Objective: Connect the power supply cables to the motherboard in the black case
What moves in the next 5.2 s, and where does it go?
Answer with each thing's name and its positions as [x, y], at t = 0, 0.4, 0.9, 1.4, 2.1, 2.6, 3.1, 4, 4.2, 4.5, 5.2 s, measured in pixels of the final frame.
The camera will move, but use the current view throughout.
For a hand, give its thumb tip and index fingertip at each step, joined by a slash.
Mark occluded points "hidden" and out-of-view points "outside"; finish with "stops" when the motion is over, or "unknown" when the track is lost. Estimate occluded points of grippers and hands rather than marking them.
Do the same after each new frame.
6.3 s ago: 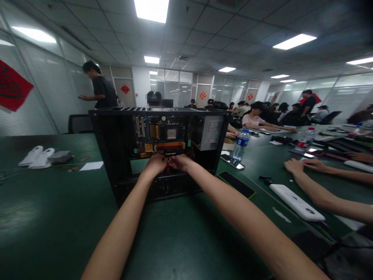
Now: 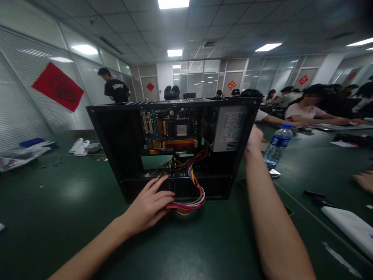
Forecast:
24-pin motherboard power cable with black connector: [182, 205] [179, 152] [179, 151] [175, 151] [179, 152] [177, 155] [172, 154] [177, 160] stops
left hand: [166, 209]/[175, 201] [174, 152]/[177, 154] [180, 159]/[183, 141] [174, 155]/[176, 136] [178, 162]/[175, 140] [178, 174]/[177, 142] [174, 165]/[176, 138] [176, 159]/[173, 168] [176, 159]/[175, 167] stops
right hand: [261, 114]/[248, 119] [195, 138]/[194, 143] [181, 152]/[184, 153] [173, 150]/[170, 140] [175, 150]/[172, 140] [169, 154]/[170, 144] [176, 159]/[167, 155] [181, 158]/[180, 155] [181, 158]/[180, 156] [181, 159]/[181, 155] [183, 159]/[182, 157]

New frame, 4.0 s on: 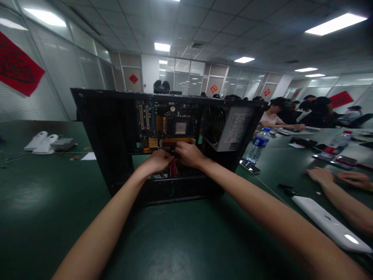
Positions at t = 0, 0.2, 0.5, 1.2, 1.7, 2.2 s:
left hand: [174, 158]/[171, 167] [174, 158]/[172, 166] [174, 158]/[171, 166] [174, 156]/[171, 163] [173, 156]/[170, 163] [174, 153]/[170, 156]

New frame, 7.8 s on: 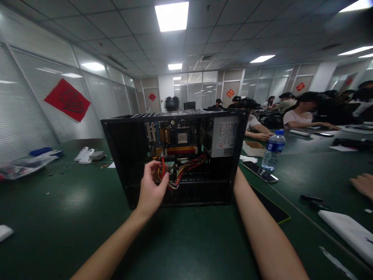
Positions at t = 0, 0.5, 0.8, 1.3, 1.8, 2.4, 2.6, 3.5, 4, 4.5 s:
24-pin motherboard power cable with black connector: [163, 167] [152, 139] [161, 148] [154, 138] [172, 162] [190, 157] [180, 150] [161, 134] [160, 134] [158, 142]
bundle of red and yellow power cables with white plugs: hidden [167, 171] [169, 170] [172, 169] [195, 159] [212, 161] [216, 147] [198, 154] [197, 148] [195, 153]
left hand: [167, 172]/[160, 164] [160, 144]/[152, 132] [161, 153]/[163, 144] [158, 144]/[155, 138] [182, 171]/[190, 155] [199, 177]/[203, 181] [189, 165]/[192, 171] [162, 136]/[163, 154] [159, 139]/[171, 157] [158, 137]/[155, 157]

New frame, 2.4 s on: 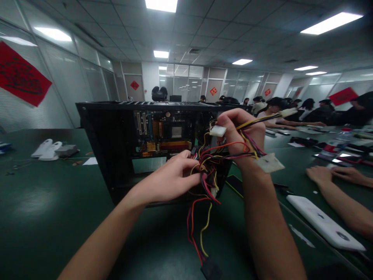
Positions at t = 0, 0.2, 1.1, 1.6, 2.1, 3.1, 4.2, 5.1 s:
24-pin motherboard power cable with black connector: [193, 154] [183, 146] [163, 126] [162, 127] [159, 137] [173, 140] [159, 139] [140, 133]
bundle of red and yellow power cables with white plugs: [220, 158] [225, 143] [208, 151] [205, 144] [203, 149] [191, 158] [185, 159] [174, 171]
left hand: [204, 175]/[207, 179] [195, 163]/[196, 169] [165, 129]/[163, 150] [162, 133]/[172, 154] [159, 130]/[153, 154] [184, 152]/[173, 161] [166, 150]/[153, 164] [143, 144]/[128, 158]
right hand: [219, 114]/[218, 124] [258, 102]/[251, 114] [235, 150]/[228, 150] [258, 122]/[250, 118] [235, 142]/[236, 134] [206, 146]/[218, 145] [204, 152]/[198, 142] [194, 185]/[188, 179]

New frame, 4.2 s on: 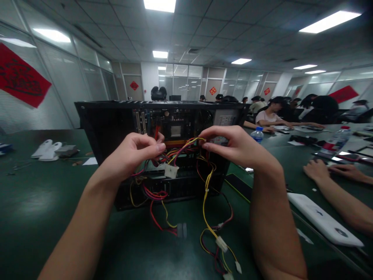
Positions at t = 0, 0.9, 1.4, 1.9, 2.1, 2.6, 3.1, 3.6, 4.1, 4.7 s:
24-pin motherboard power cable with black connector: [158, 137] [139, 131] [145, 142] [150, 146] [145, 140] [153, 139] [179, 149] [171, 144] [168, 145] [168, 143]
bundle of red and yellow power cables with white plugs: [184, 156] [173, 168] [172, 160] [174, 165] [193, 206] [205, 211] [197, 222] stops
left hand: [164, 147]/[152, 162] [141, 142]/[127, 156] [138, 185]/[132, 183] [144, 197]/[142, 186] [150, 172]/[141, 155] [156, 149]/[148, 146] [181, 164]/[180, 147] [174, 149]/[174, 131] [178, 156]/[167, 119] [180, 155]/[164, 118]
right hand: [203, 149]/[196, 140] [194, 183]/[187, 177] [186, 135]/[190, 146] [181, 141]/[191, 155] [188, 179]/[196, 179] [210, 171]/[215, 180] [180, 149]/[185, 155] [171, 144]/[170, 147] [169, 140]/[167, 145] [169, 142]/[168, 146]

